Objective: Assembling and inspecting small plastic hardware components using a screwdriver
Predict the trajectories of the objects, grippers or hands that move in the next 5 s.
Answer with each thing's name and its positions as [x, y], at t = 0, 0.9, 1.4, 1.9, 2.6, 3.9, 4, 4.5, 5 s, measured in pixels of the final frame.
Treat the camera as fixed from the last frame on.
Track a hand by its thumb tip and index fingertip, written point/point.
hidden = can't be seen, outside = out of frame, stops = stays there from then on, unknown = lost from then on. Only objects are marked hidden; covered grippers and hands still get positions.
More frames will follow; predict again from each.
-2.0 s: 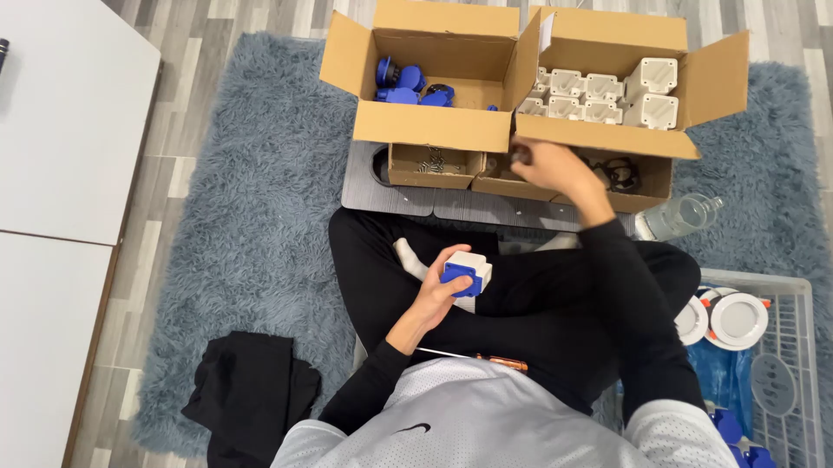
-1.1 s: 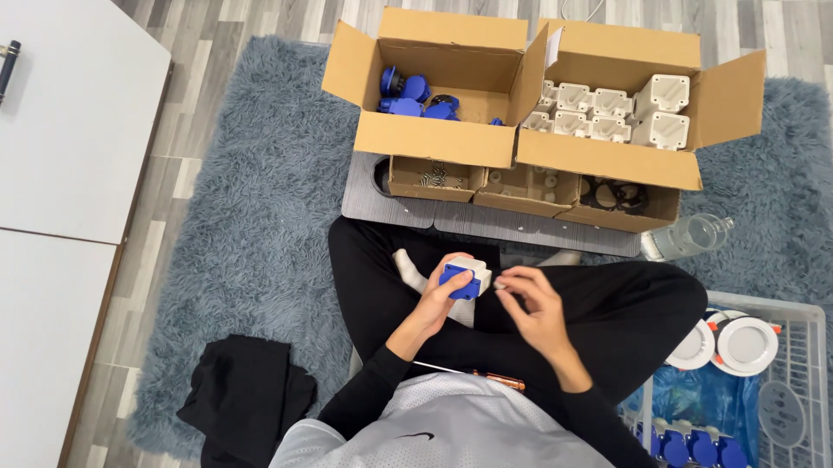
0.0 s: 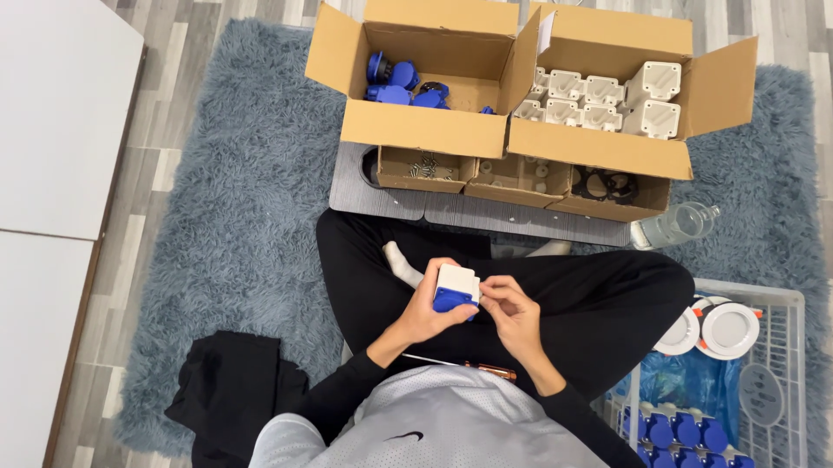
blue and white plastic socket: [457, 290] [468, 307] [480, 325] [449, 241] [470, 219] [467, 211] stops
orange-handled screwdriver: [469, 365] [469, 365] [469, 365] [469, 365] [463, 367] [525, 188] [514, 169] [480, 166] [513, 166]
left hand: [475, 309]/[458, 268] [487, 330]/[472, 282] [493, 349]/[502, 304] [464, 272]/[453, 221] [483, 238]/[463, 203] [376, 231]/[366, 221] [378, 229]/[370, 221] [370, 213]/[364, 205] [419, 185]/[408, 158]
right hand: [481, 296]/[478, 285] [490, 285]/[479, 303] [468, 301]/[464, 325] [434, 438]/[415, 439] [471, 365]/[468, 360] [560, 188]/[592, 161] [544, 173]/[576, 149] [485, 166]/[501, 151] [551, 167]/[572, 153]

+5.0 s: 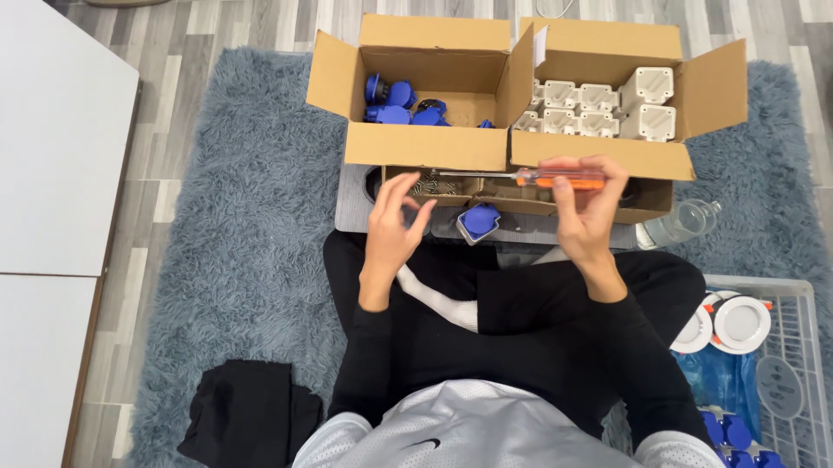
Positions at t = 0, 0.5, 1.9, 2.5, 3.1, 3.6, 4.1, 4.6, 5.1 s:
orange-handled screwdriver: [523, 177] [547, 181] [583, 188] [547, 196] [531, 195] [528, 196] stops
small metal screw: [433, 173] [447, 181] hidden [504, 225] hidden hidden hidden hidden hidden
left hand: [430, 201]/[418, 176] [445, 184]/[448, 171] [486, 243]/[482, 210] [492, 242]/[484, 216] [498, 251]/[486, 221] stops
right hand: [562, 176]/[583, 162] [590, 179]/[613, 166] [601, 177]/[633, 139] [562, 184]/[580, 145] [512, 185]/[540, 146] [532, 192]/[536, 140] [536, 198]/[520, 143] [502, 183]/[525, 146] [521, 198]/[517, 152]

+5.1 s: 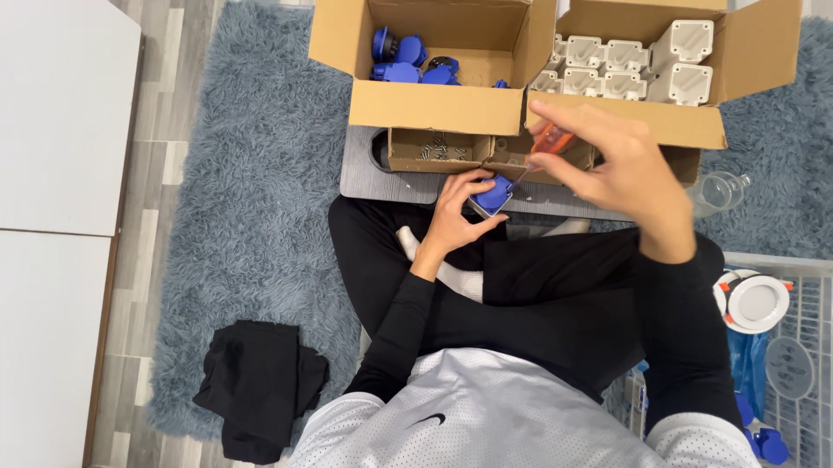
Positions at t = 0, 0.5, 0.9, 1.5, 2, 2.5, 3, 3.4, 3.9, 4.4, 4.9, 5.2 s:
orange-handled screwdriver: [536, 157] [533, 165] [538, 154] [532, 160] [536, 166] [537, 161] [536, 172] [533, 164] [534, 161] [537, 148] [504, 157] [513, 156]
left hand: [506, 216]/[494, 184] [506, 217]/[494, 184] [508, 217]/[496, 182] [507, 219]/[497, 183] [508, 220]/[497, 184] [508, 220]/[497, 183] [508, 221]/[497, 184] [509, 223]/[495, 184] [508, 224]/[493, 184] [507, 226]/[494, 189] [500, 218]/[481, 187] [502, 212]/[475, 180]
right hand: [532, 159]/[531, 107] [552, 160]/[521, 114] [517, 143]/[528, 101] [528, 166]/[520, 120] [537, 176]/[511, 127] [515, 150]/[531, 116] [535, 176]/[529, 133] [520, 162]/[525, 120] [525, 166]/[547, 124] [559, 138]/[597, 113] [507, 160]/[531, 141] [519, 158]/[541, 139]

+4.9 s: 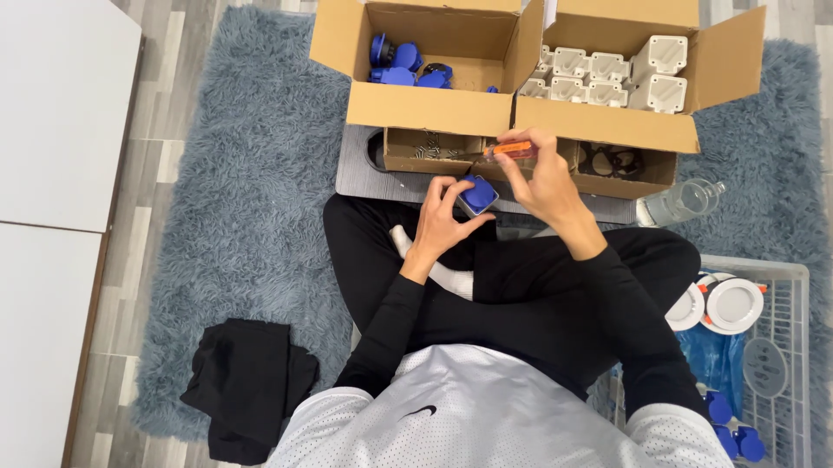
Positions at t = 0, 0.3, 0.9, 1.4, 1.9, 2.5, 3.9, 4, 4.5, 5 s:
orange-handled screwdriver: [492, 152] [501, 151] [543, 143] [546, 147] [548, 147] [572, 147] [522, 160] stops
small metal screw: hidden hidden [448, 142] [449, 145] [452, 151] [503, 180] hidden hidden hidden hidden
left hand: [489, 215]/[471, 184] [490, 207]/[465, 176] [449, 148]/[450, 138] [444, 146]/[450, 139] [444, 153]/[455, 149] [491, 209]/[479, 171] [496, 218]/[479, 186] stops
right hand: [495, 155]/[517, 137] [506, 154]/[526, 135] [575, 140]/[609, 127] [582, 144]/[617, 131] [585, 145]/[622, 125] [598, 127]/[634, 89] [543, 156]/[529, 104] [532, 156]/[531, 100] [519, 154]/[517, 108] [508, 137]/[529, 103]

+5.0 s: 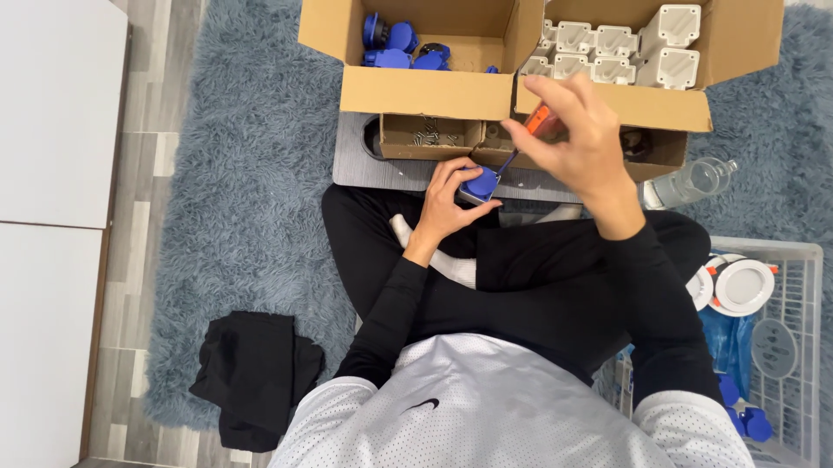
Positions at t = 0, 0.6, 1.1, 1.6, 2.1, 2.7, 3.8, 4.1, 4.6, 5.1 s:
orange-handled screwdriver: [523, 140] [527, 133] [521, 146] [529, 140] [531, 141] [526, 141] [521, 138] [512, 147] [519, 139] [512, 153]
right hand: [509, 119]/[531, 82] [514, 130]/[524, 85] [540, 147]/[517, 92] [514, 132]/[529, 84] [513, 126]/[526, 84] [520, 136]/[521, 85] [504, 132]/[519, 89] [535, 139]/[522, 94] [512, 125]/[533, 96] [503, 145]/[538, 113]

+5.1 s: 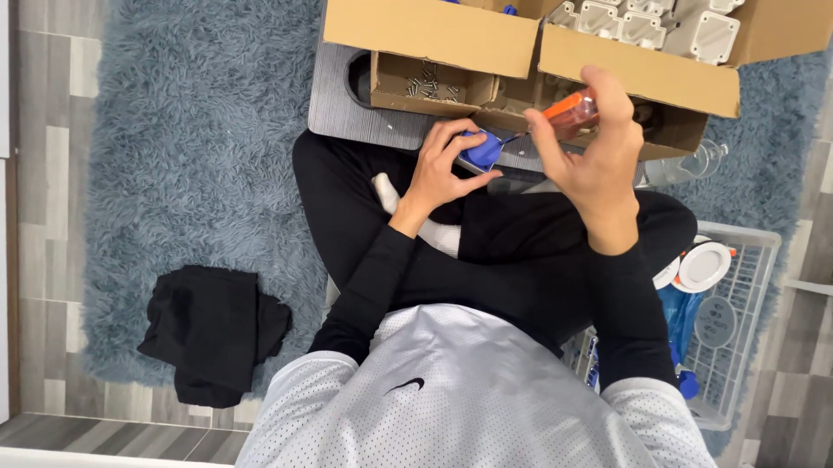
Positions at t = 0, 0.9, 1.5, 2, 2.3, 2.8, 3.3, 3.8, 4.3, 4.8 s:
orange-handled screwdriver: [541, 124] [502, 81] [556, 125] [570, 174] [563, 193] [591, 197] [600, 198] [582, 190] [580, 188] [512, 190]
small metal screw: hidden hidden [470, 85] [455, 143] [454, 166] [482, 153] [494, 156] [474, 160] [466, 179] hidden
left hand: [501, 171]/[483, 137] [497, 167]/[490, 132] [503, 167]/[499, 140] [454, 155]/[442, 123] [450, 166]/[454, 155] [456, 101]/[465, 111] [462, 82]/[475, 92] [467, 163]/[466, 156] [467, 184]/[461, 179] [506, 212]/[521, 175]
right hand: [530, 112]/[587, 79] [503, 90]/[539, 73] [584, 138]/[631, 134] [619, 183]/[656, 175] [608, 197]/[645, 188] [637, 208]/[669, 201] [646, 212]/[679, 205] [630, 201]/[665, 193] [624, 192]/[668, 176] [488, 200]/[517, 155]

